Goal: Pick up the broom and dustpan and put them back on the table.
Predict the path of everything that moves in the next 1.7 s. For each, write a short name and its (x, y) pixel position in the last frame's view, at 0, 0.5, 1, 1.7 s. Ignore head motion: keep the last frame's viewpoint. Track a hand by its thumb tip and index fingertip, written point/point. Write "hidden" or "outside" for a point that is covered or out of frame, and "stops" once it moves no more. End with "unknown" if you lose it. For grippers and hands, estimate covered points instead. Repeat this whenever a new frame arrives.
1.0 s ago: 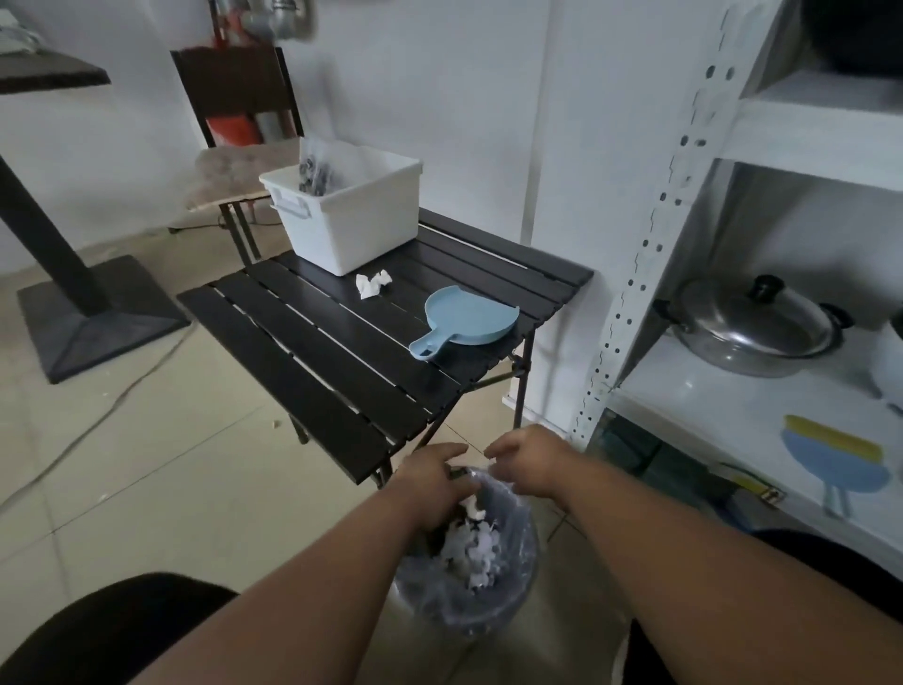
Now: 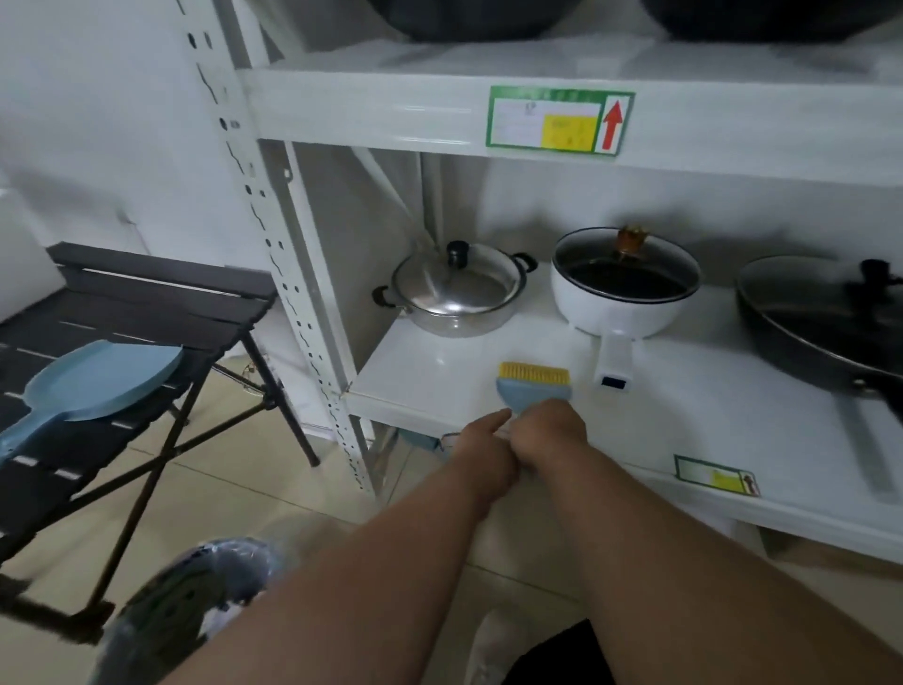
small blue hand broom with yellow bristles: (533, 390) (523, 406) (242, 382) (60, 368)
left hand: (521, 455)/(514, 426) (484, 449)/(485, 444) (194, 412)/(202, 391) (0, 454)/(0, 410)
right hand: (524, 413)/(538, 413) (496, 427)/(510, 424) (274, 390)/(289, 395) (102, 357)/(122, 325)

